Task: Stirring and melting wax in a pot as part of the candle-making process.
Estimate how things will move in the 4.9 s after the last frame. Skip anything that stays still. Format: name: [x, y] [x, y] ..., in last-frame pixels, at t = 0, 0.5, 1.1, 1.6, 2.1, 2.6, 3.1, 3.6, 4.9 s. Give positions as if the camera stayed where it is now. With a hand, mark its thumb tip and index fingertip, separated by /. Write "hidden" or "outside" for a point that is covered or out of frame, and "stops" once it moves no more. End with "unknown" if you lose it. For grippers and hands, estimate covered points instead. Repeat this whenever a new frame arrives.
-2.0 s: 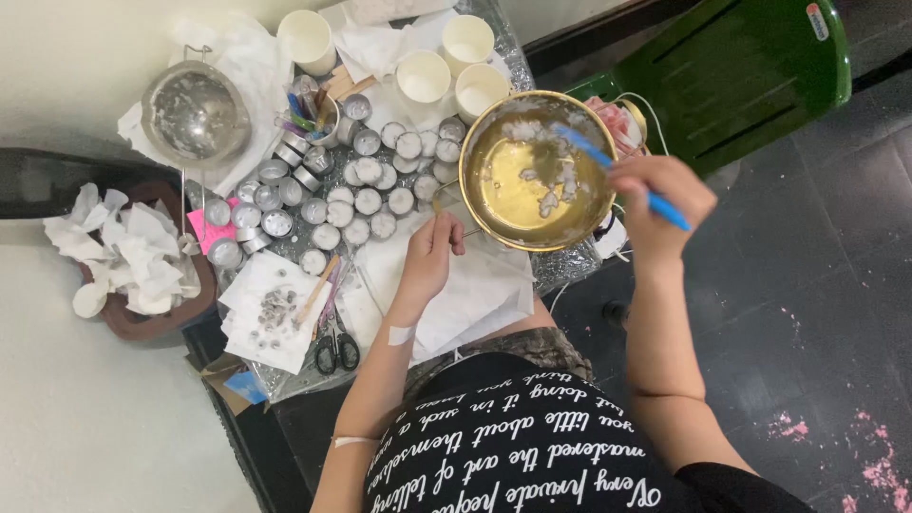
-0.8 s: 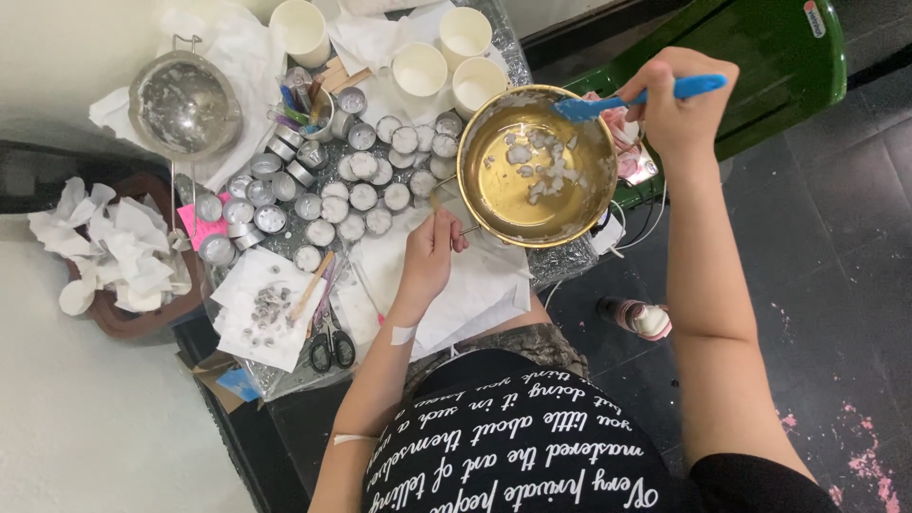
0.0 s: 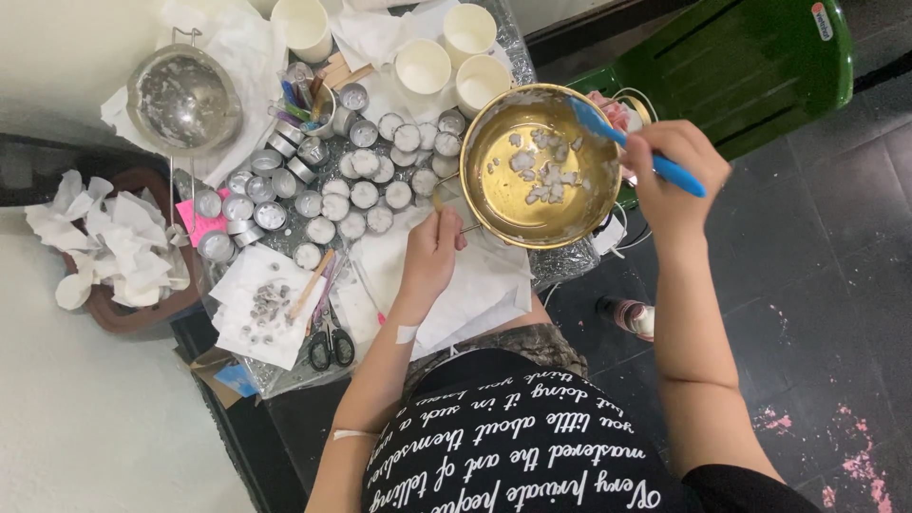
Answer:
blue silicone spatula: [636, 147] [615, 150] [551, 117] [518, 187] [555, 111] [512, 189] [613, 201] [662, 122] [626, 138]
left hand: [450, 209]/[458, 236] [452, 207]/[458, 235] [451, 204]/[459, 231] [449, 201]/[458, 226] [450, 196]/[456, 217] [451, 197]/[458, 225] [450, 201]/[458, 226] [452, 204]/[468, 235] [465, 223]/[477, 254]
right hand: [633, 135]/[639, 140] [606, 151]/[616, 147] [548, 123]/[548, 117] [513, 199]/[511, 194] [554, 102]/[551, 99] [503, 199]/[503, 190] [608, 202]/[604, 204] [662, 108]/[656, 121] [612, 113]/[621, 131]

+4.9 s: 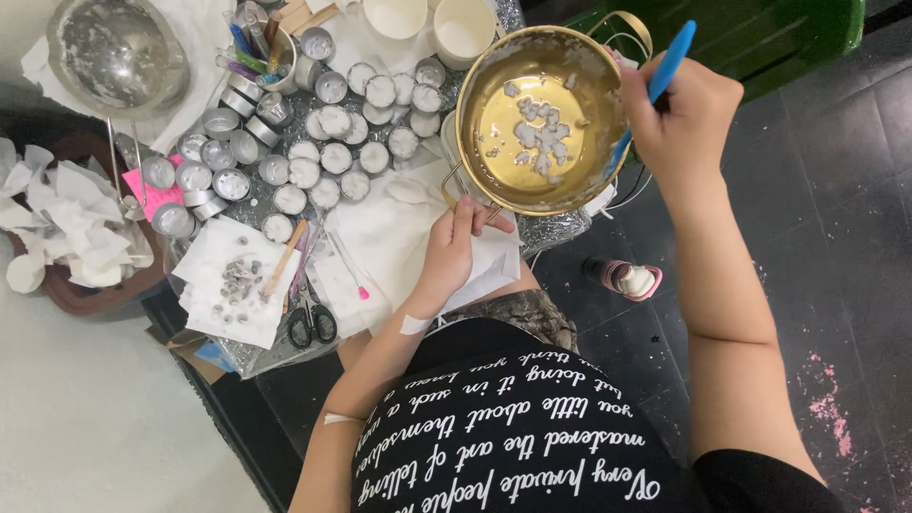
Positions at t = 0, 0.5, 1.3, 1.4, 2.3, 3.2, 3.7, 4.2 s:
blue silicone spatula: [648, 100] [649, 95] [628, 136] [615, 191] [608, 234] [631, 132] [670, 112] [655, 118]
gold two-handled pot: [544, 121] [540, 118] [542, 128] [542, 129] [568, 137] [572, 142] stops
right hand: [634, 70]/[643, 92] [634, 64]/[643, 88] [620, 114]/[625, 123] [601, 170]/[609, 178] [587, 219]/[606, 222] [610, 138]/[622, 132] [669, 98]/[658, 105] [650, 95]/[643, 112]

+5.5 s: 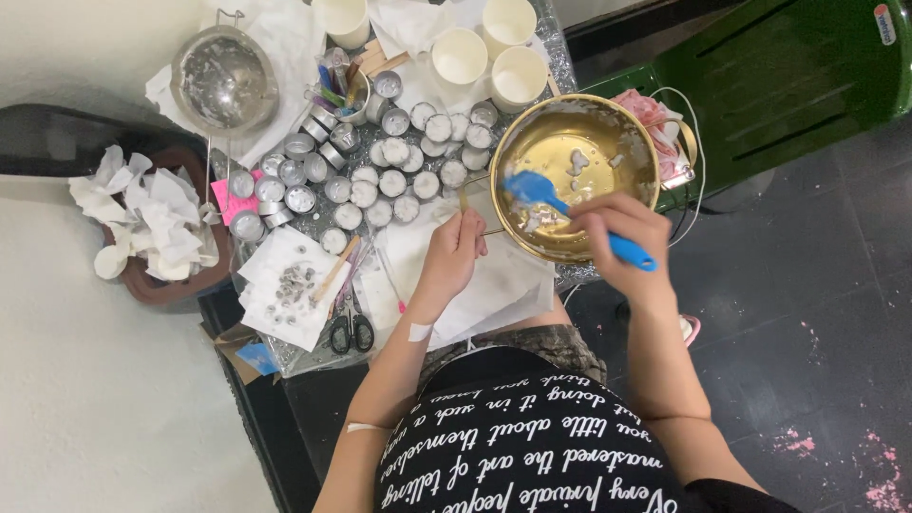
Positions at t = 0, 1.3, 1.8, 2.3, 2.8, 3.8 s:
blue silicone spatula: [579, 219] [609, 186] [604, 186] [650, 212] [603, 237] [618, 222]
right hand: [593, 210]/[578, 222] [625, 169]/[611, 179] [608, 190]/[599, 192] [651, 192]/[635, 205] [610, 230]/[607, 227] [612, 226]/[611, 220]

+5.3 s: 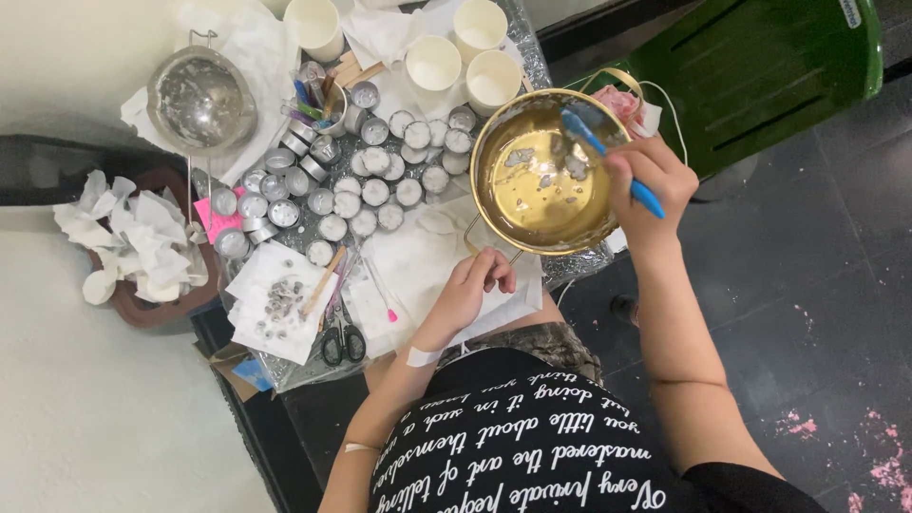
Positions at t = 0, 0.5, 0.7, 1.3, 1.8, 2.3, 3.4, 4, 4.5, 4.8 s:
blue silicone spatula: [613, 162] [575, 244] [582, 207] [621, 176] [638, 182] [626, 148] [594, 97] [626, 62] [549, 53] [537, 53]
gold two-handled pot: [553, 171] [554, 168] [555, 167] [551, 168] [552, 168] [554, 170] [558, 171] [556, 165] [547, 154] [544, 152]
left hand: [489, 250]/[496, 282] [493, 249]/[499, 281] [492, 248]/[500, 281] [492, 248]/[498, 281] [491, 250]/[497, 282] [493, 249]/[498, 281] [487, 241]/[490, 274] [469, 220]/[479, 255] [459, 194]/[463, 233] [458, 191]/[461, 230]
right hand: [614, 146]/[615, 154] [559, 253]/[572, 251] [562, 226]/[577, 224] [615, 173]/[617, 176] [645, 168]/[628, 177] [632, 129]/[619, 144] [599, 47]/[599, 91] outside/[621, 46] [546, 2]/[544, 49] [527, 7]/[539, 55]

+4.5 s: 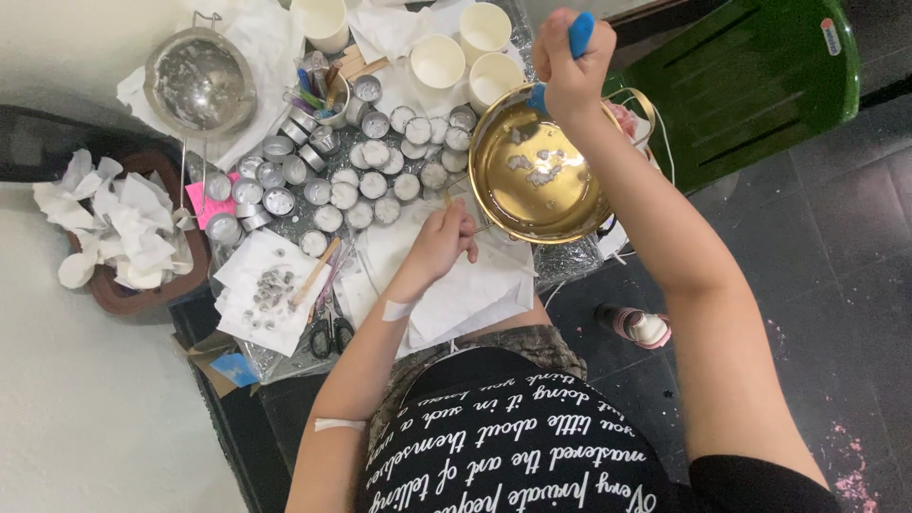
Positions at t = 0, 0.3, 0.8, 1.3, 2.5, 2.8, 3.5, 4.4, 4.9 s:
blue silicone spatula: [559, 66] [547, 64] [596, 78] [613, 60] [584, 105] [597, 166] [669, 147] [628, 191] [549, 204]
left hand: [458, 197]/[460, 236] [457, 194]/[457, 233] [447, 179]/[436, 173] [455, 130]/[454, 126] [456, 124]/[456, 127] [455, 131]/[456, 133] [445, 139]/[451, 152] [435, 144]/[448, 160] [438, 144]/[452, 159]
right hand: [561, 17]/[553, 61] [542, 19]/[548, 66] [584, 28]/[596, 45] outside/[617, 28] [577, 73]/[584, 90] [600, 190]/[603, 175] [682, 106]/[671, 140] [653, 141]/[630, 184] [549, 200]/[564, 206]

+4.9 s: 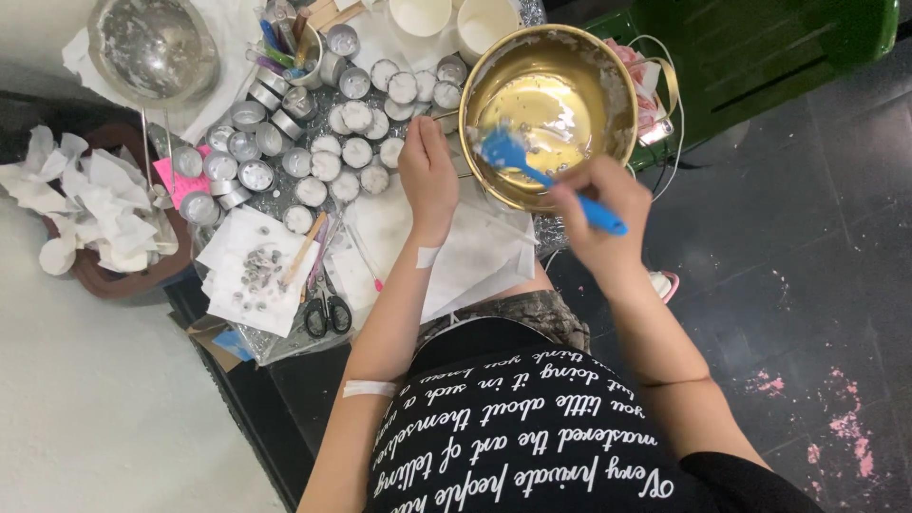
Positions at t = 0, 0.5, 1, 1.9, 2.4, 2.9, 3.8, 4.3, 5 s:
blue silicone spatula: [553, 185] [571, 182] [598, 161] [649, 161] [648, 163] [653, 163] [658, 170] [635, 146] [645, 147]
gold two-handled pot: [549, 118] [553, 114] [564, 116] [564, 105] [564, 105] [564, 105] [564, 105] [564, 105] [557, 110]
left hand: [428, 120]/[444, 135] [431, 124]/[449, 136] [445, 137]/[459, 157] [584, 214]/[585, 169] [595, 230]/[582, 182] [583, 230]/[565, 185] [590, 207]/[585, 183] [458, 221]/[470, 220] [444, 134]/[449, 153]
right hand: [552, 182]/[568, 186] [580, 178]/[588, 173] [610, 154]/[618, 154] [672, 140]/[671, 156] [670, 144]/[669, 155] [680, 144]/[673, 156] [683, 150]/[681, 166] [631, 153]/[656, 147] [678, 135]/[671, 159]

